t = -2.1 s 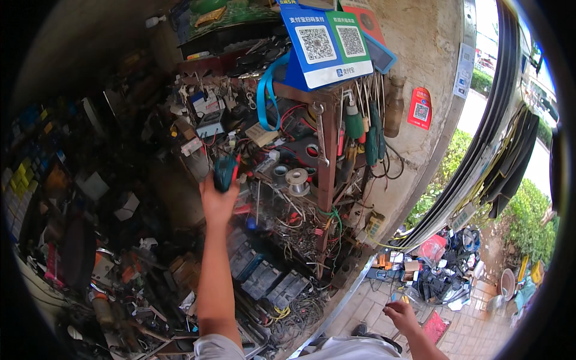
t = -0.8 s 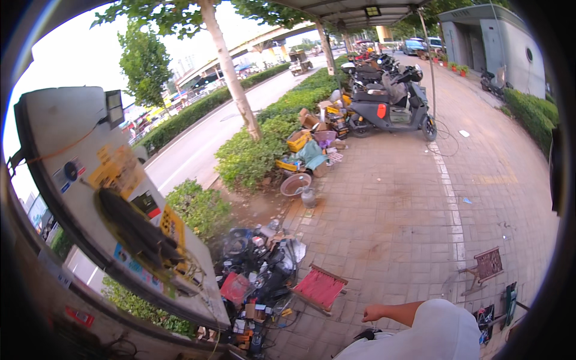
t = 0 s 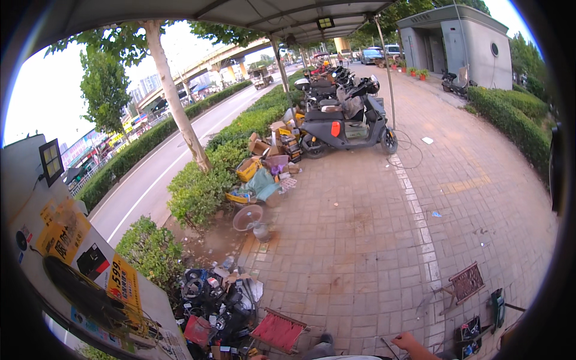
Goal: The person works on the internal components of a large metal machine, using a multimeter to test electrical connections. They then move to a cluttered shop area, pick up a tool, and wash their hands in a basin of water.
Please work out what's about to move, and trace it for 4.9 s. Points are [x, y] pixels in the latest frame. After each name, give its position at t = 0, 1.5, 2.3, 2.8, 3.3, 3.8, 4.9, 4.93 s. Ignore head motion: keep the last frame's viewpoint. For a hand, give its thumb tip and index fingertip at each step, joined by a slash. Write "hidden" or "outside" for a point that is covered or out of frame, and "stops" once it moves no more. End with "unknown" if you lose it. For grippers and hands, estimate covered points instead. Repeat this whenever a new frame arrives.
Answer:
left hand: [268, 357]/[266, 358] [273, 275]/[275, 280] [233, 224]/[233, 226] [246, 219]/[247, 222] [245, 222]/[245, 225] [245, 206]/[244, 210] [214, 224]/[217, 228] [214, 221]/[217, 226]
right hand: [391, 341]/[395, 341] [357, 229]/[360, 231] [314, 218]/[318, 221] [323, 211]/[325, 215] [322, 206]/[324, 209] [316, 209]/[317, 212] [251, 209]/[254, 208] [249, 210]/[252, 210]

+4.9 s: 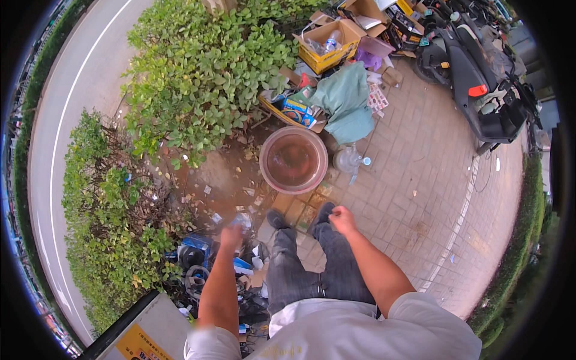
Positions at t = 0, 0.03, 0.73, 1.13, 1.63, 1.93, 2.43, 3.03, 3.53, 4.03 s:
left hand: [239, 223]/[243, 228] [238, 215]/[243, 221] [253, 146]/[269, 143] [263, 139]/[272, 139] [244, 139]/[253, 137] [241, 137]/[251, 130] [243, 140]/[248, 135] [247, 132]/[253, 135] [261, 122]/[269, 124] [236, 108]/[250, 106]
right hand: [330, 216]/[334, 212] [324, 215]/[328, 210] [301, 160]/[305, 160] [262, 146]/[257, 145] [258, 144]/[252, 143] [302, 157]/[300, 158] [245, 135]/[245, 130] [300, 157]/[299, 158] [262, 128]/[253, 131] [220, 109]/[218, 118]

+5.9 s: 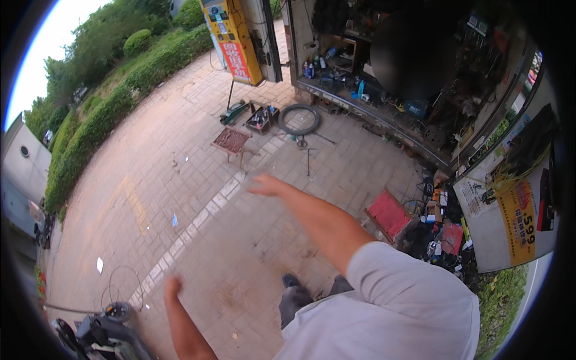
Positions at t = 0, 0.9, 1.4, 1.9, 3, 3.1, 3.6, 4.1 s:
dark grey towel: [531, 139] [531, 139] [540, 138] [526, 105] [523, 109] [523, 108] [515, 125] [502, 122]
left hand: [176, 274]/[173, 268] [300, 165]/[298, 167] [380, 114]/[380, 113] [517, 133]/[524, 132] [524, 116]/[530, 127] [527, 123]/[532, 129] [526, 142]/[528, 155] [507, 132]/[509, 143]
right hand: [251, 178]/[250, 173] [465, 111]/[472, 115] [529, 146]/[529, 151] [515, 98]/[520, 98] [538, 127]/[541, 126] [534, 126]/[536, 122] [511, 119]/[521, 130] [510, 146]/[509, 143]

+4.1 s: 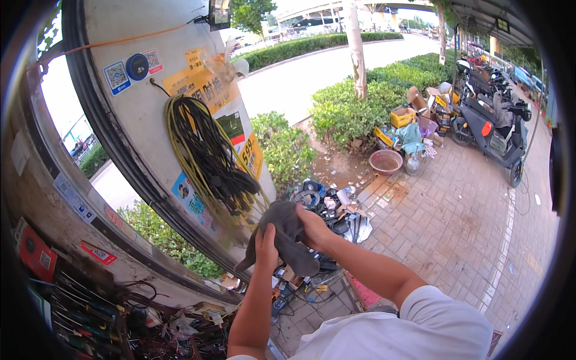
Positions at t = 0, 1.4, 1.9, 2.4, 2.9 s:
dark grey towel: [284, 234] [209, 143] [226, 151] [226, 151] hidden
left hand: [268, 225]/[273, 216] [166, 120]/[164, 125] [315, 296]/[311, 291] [400, 255]/[395, 254] [367, 312]/[365, 313]
right hand: [297, 204]/[280, 213] [202, 100]/[213, 99] [407, 328]/[406, 330] [433, 325]/[431, 325] [460, 329]/[462, 328]

